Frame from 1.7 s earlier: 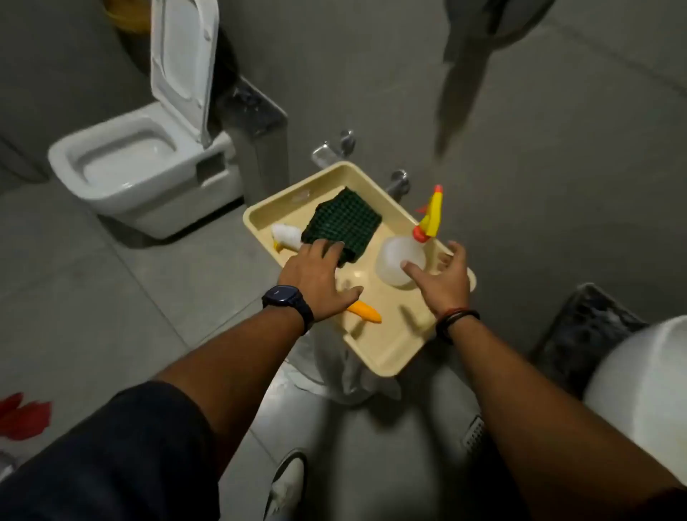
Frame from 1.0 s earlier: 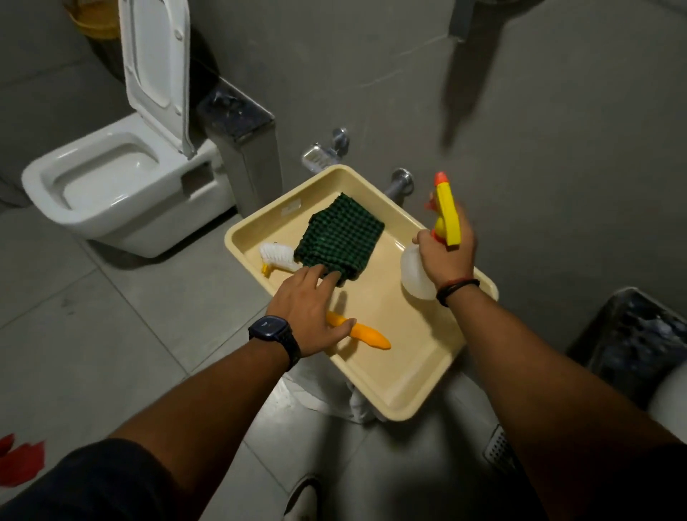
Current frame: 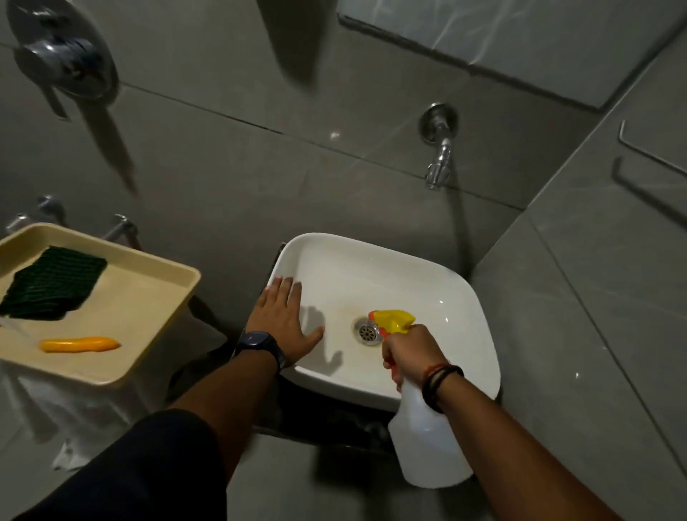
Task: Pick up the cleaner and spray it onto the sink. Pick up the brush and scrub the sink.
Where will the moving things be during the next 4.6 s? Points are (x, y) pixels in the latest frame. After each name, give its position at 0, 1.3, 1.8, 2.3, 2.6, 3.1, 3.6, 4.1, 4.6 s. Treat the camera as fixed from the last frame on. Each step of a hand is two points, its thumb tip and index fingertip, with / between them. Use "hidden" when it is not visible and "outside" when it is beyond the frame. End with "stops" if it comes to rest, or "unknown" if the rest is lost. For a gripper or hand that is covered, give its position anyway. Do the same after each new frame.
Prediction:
white spray bottle with yellow trigger head: (421, 414) (444, 419) (468, 424) (462, 421) (446, 412) (218, 269) (124, 269) stops
left hand: (323, 321)/(296, 277) (322, 327)/(307, 283) (323, 328)/(307, 282) (322, 327)/(307, 282) (320, 325)/(303, 282) (141, 303)/(118, 279) (23, 316)/outside (26, 315)/outside (10, 318)/outside
right hand: (387, 344)/(367, 322) (411, 357)/(391, 345) (438, 349)/(425, 348) (443, 350)/(432, 350) (430, 343)/(416, 325) (201, 213)/(188, 181) (99, 232)/(117, 213) (101, 256)/(131, 252) (64, 340)/(65, 333)

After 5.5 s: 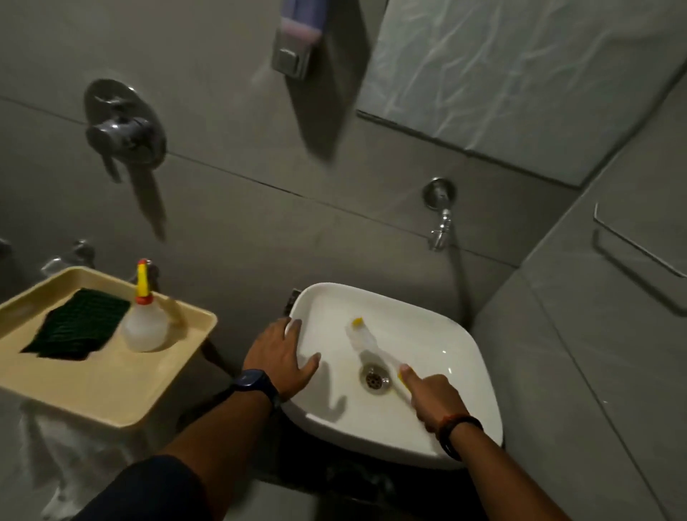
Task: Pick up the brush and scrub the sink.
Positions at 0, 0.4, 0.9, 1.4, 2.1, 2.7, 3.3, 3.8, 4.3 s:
white scrub brush with orange handle: (394, 365) (369, 366) (449, 420) (361, 379) (413, 424) (401, 377) (422, 424) (381, 393) (424, 407)
left hand: (320, 352)/(298, 318) (326, 361)/(308, 327) (328, 366)/(312, 325) (327, 365)/(314, 323) (328, 371)/(315, 327) stops
right hand: (402, 360)/(411, 395) (374, 362)/(388, 384) (454, 418)/(467, 436) (370, 372)/(379, 398) (419, 419)/(431, 451) (400, 374)/(416, 393) (426, 420)/(443, 438) (382, 393)/(396, 409) (426, 406)/(438, 426)

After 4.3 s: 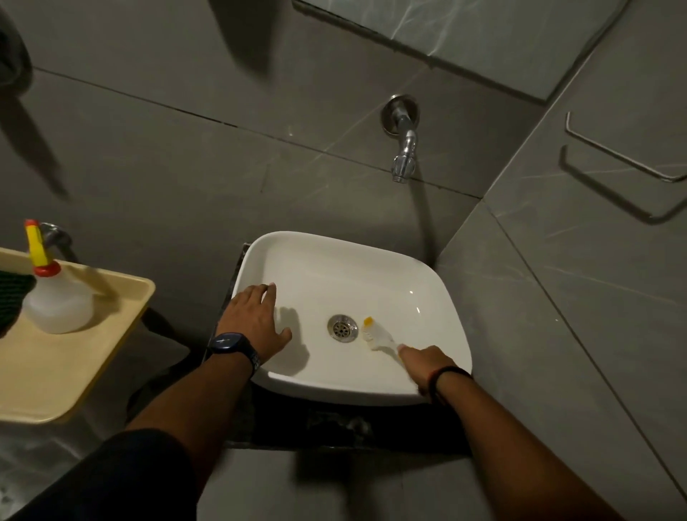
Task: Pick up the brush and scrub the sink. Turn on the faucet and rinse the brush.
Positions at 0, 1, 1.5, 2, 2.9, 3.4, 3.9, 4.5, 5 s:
white scrub brush with orange handle: (396, 348) (429, 278) (431, 261) (433, 249) (436, 251) (437, 249) (439, 254) (449, 246) (445, 248)
left hand: (291, 325)/(272, 279) (386, 159)/(385, 173) (393, 160)/(413, 174) (416, 142)/(406, 116) (412, 148)/(404, 118) (412, 150)/(404, 118) (412, 159)/(405, 114) stops
right hand: (399, 346)/(411, 364) (441, 282)/(450, 319) (441, 263)/(446, 297) (444, 256)/(462, 289) (442, 252)/(458, 289) (447, 249)/(461, 289) (446, 259)/(467, 289) (461, 252)/(471, 281) (456, 257)/(473, 285)

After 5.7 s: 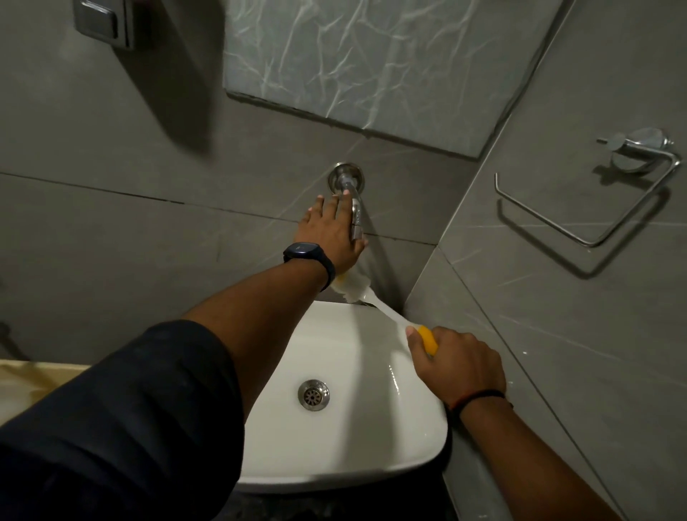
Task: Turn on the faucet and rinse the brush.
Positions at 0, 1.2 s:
white scrub brush with orange handle: (400, 320) outside
left hand: (366, 236)/(345, 190) outside
right hand: (413, 326)/(432, 355) outside

